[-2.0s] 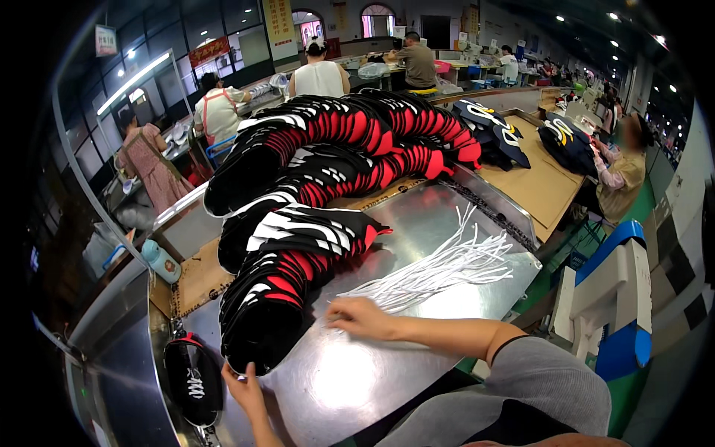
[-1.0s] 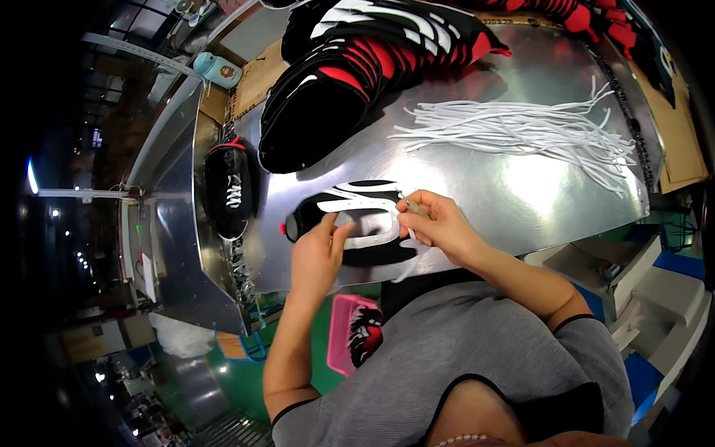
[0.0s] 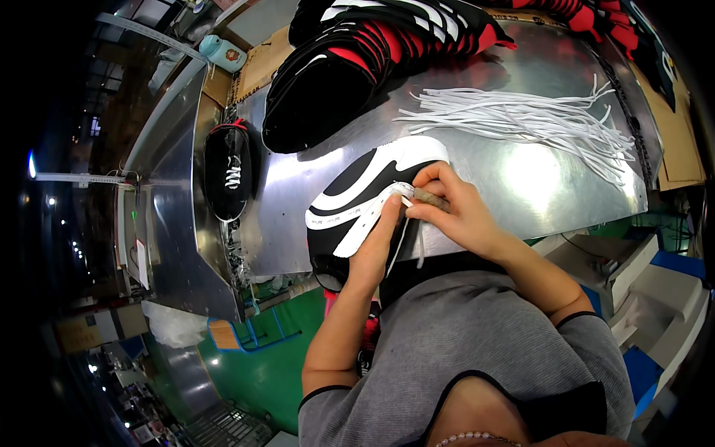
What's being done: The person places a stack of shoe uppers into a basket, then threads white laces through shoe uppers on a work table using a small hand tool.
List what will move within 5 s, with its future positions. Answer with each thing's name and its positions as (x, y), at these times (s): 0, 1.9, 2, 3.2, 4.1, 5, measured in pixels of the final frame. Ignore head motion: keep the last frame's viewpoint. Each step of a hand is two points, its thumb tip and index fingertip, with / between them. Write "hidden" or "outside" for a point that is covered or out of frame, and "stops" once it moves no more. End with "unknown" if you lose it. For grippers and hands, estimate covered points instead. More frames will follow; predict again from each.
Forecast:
black and white shoe upper: (366, 201) (373, 188) (373, 187) (391, 197) stops
white shoelace: (400, 232) (409, 222) (409, 219) (430, 177) (419, 177) (427, 195)
small lacing hook tool: (428, 198) (437, 204) (430, 208) (432, 141) (431, 199) (452, 179)
left hand: (396, 199)/(403, 193) (389, 214)/(382, 207) (388, 211)/(381, 205) (418, 192)/(404, 196) (410, 190)/(400, 196) (397, 218)/(409, 200)
right hand: (414, 206)/(423, 188) (413, 211)/(422, 211) (409, 215)/(419, 215) (413, 147)/(414, 140) (435, 201)/(441, 200) (462, 205)/(463, 192)

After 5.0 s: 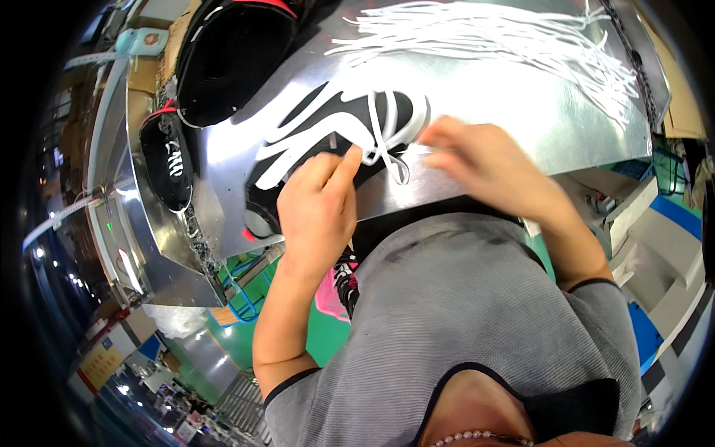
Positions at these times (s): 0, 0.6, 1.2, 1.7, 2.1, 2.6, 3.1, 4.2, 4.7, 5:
black and white shoe upper: (335, 145) (323, 151) (336, 137) (367, 142) (362, 118) (354, 121) (368, 119) (363, 121) (376, 123) (365, 123)
white shoelace: (382, 140) (396, 195) (387, 173) (246, 185) (344, 113) (355, 104) (386, 126) (398, 142) (414, 143) (409, 128)
small lacing hook tool: (413, 115) (431, 96) (448, 94) (488, 85) (476, 76) (422, 80) (484, 48) (402, 107) (403, 94) (404, 86)
left hand: (347, 174)/(359, 150) (365, 158)/(367, 163) (329, 140)/(329, 136) (152, 239)/(151, 240) (300, 138)/(296, 137) (315, 115)/(317, 113) (346, 118)/(347, 119) (372, 105)/(366, 102) (383, 123)/(384, 133) (370, 115)/(375, 129)
right hand: (430, 148)/(429, 130) (391, 131)/(409, 84) (402, 115)/(424, 89) (459, 92)/(466, 72) (437, 87)/(457, 65) (406, 84)/(415, 84) (452, 48)/(435, 43) (390, 113)/(398, 87) (403, 117)/(411, 111) (412, 91)/(421, 88)

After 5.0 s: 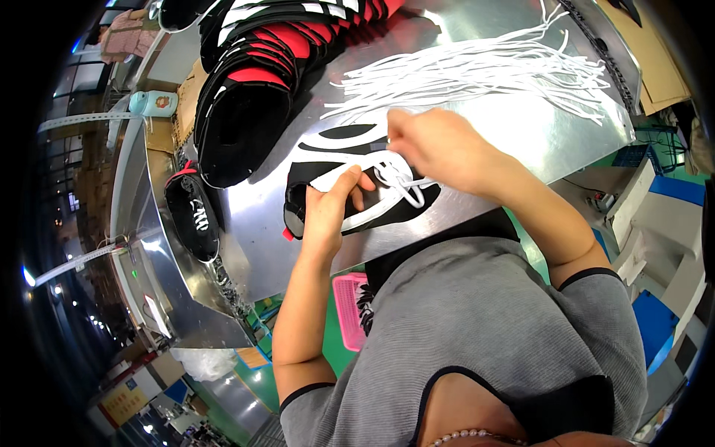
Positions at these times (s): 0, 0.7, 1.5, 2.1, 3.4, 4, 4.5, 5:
black and white shoe upper: (357, 179) (364, 187) (364, 184) (360, 185) (367, 208) (361, 205) (358, 198) (353, 188)
white shoelace: (395, 177) (293, 197) (389, 170) (384, 165) (388, 205) (386, 209) (377, 204) (381, 173)
small lacing hook tool: (385, 141) (396, 160) (410, 185) (399, 199) (376, 167) (391, 184) (415, 166) (438, 150)
left hand: (361, 171)/(368, 182) (229, 249)/(223, 246) (380, 204)/(365, 199) (388, 211)/(374, 204) (377, 203)/(341, 184) (369, 200)/(347, 188) (357, 202)/(339, 182) (354, 214)/(325, 191)
right hand: (393, 144)/(400, 140) (385, 125)/(387, 117) (415, 191)/(411, 180) (405, 200)/(408, 192) (362, 183)/(358, 176) (386, 193)/(388, 177) (380, 189)/(375, 169) (422, 165)/(425, 151)

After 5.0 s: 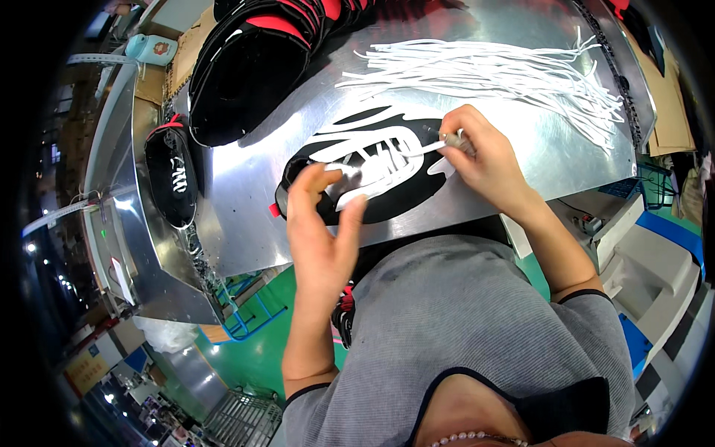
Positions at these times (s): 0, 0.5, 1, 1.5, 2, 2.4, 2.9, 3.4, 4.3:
black and white shoe upper: (363, 165) (365, 148) (362, 153) (363, 157) (365, 152) (367, 159) (365, 184) (380, 176) (368, 182)
white shoelace: (393, 154) (397, 155) (395, 156) (378, 143) (395, 139) (389, 151) (398, 208) (398, 200) (397, 184)
small lacing hook tool: (458, 142) (461, 203) (437, 190) (415, 143) (423, 175) hidden hidden hidden (410, 162)
left hand: (359, 194)/(331, 164) (382, 171)/(369, 165) (378, 176)/(370, 161) (393, 175)/(375, 161) (388, 169)/(373, 164) (395, 184)/(384, 180) (382, 200)/(384, 196) (392, 208)/(387, 197) (379, 171)/(354, 154)
right hand: (439, 154)/(445, 140) (437, 221)/(434, 211) (419, 210)/(417, 204) (397, 144)/(400, 132) (422, 179)/(427, 174) (409, 175)/(417, 167) (403, 182)/(391, 169) unknown

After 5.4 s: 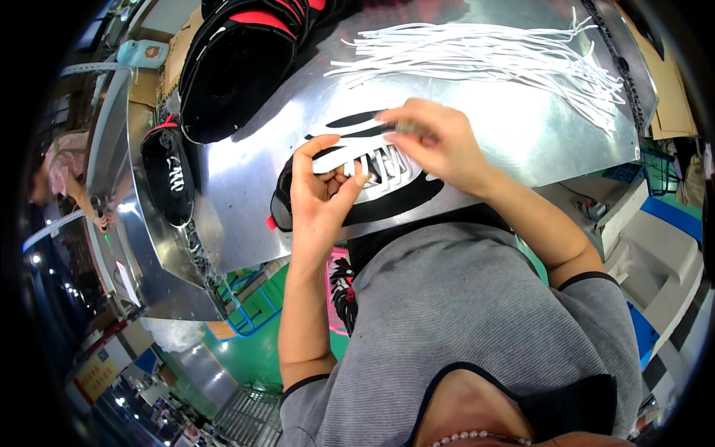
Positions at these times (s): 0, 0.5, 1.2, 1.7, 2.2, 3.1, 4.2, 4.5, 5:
black and white shoe upper: (360, 173) (366, 162) (359, 160) (361, 153) (361, 162) (273, 224) (160, 152) stops
black and white shoe upper: hidden hidden hidden hidden hidden hidden (221, 101) (292, 185) (301, 187)
white shoelace: (382, 168) (369, 162) (374, 145) (378, 144) (384, 154) (307, 194) (162, 154) stops
white shoelace: hidden hidden hidden hidden hidden hidden (408, 177) (420, 160) (379, 231)
small lacing hook tool: (411, 129) (409, 142) (405, 162) (401, 183) (388, 153) (365, 105) (409, 120) (441, 156) (352, 163)
left hand: (365, 178)/(340, 140) (341, 140)/(333, 125) (365, 192)/(351, 179) (369, 181)/(354, 173) (373, 192)/(365, 172) (236, 272)/(233, 226) (179, 154)/(173, 154) (397, 186)/(378, 153) (289, 175)/(302, 192)
right hand: (391, 142)/(385, 127) (385, 252)/(380, 249) (374, 177)/(382, 179) (402, 185)/(411, 181) (409, 168)/(412, 163) (348, 116)/(345, 107) (377, 145)/(368, 139) (423, 172)/(417, 167) (331, 170)/(336, 176)

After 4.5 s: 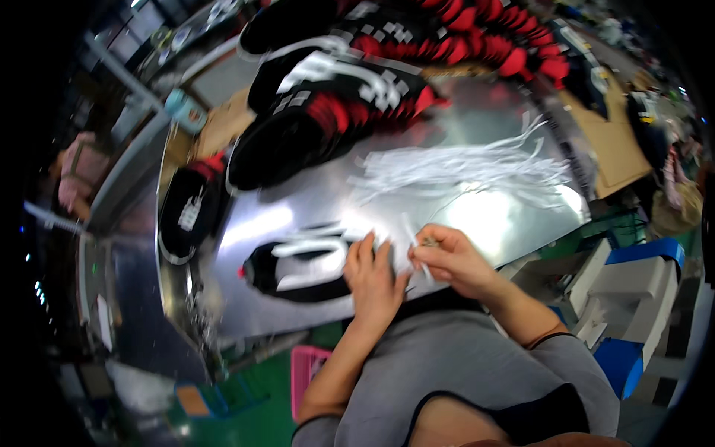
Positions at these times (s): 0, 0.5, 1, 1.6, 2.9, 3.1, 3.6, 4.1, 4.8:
black and white shoe upper: (315, 265) (318, 270) (327, 246) (330, 254) (323, 249) (325, 244) (283, 217) (350, 255) (347, 250)
white shoelace: (416, 246) (381, 306) (377, 282) (382, 296) (395, 282) (391, 271) (361, 271) (380, 242) (363, 229)
small lacing hook tool: (429, 242) (362, 254) (377, 242) (377, 251) (396, 188) (389, 240) (454, 310) (390, 211) (396, 252)
left hand: (395, 273)/(383, 246) (310, 258)/(317, 276) (336, 238)/(359, 239) (351, 249)/(351, 243) (349, 273)/(334, 260) (345, 268)/(337, 262) (281, 254)/(273, 246) (364, 256)/(356, 251) (367, 239)/(351, 253)
right hand: (418, 253)/(413, 251) (347, 257)/(349, 263) (361, 248)/(365, 253) (375, 248)/(373, 245) (374, 205)/(380, 190) (368, 248)/(375, 244) (446, 315)/(447, 308) (368, 221)/(367, 218) (392, 254)/(393, 250)

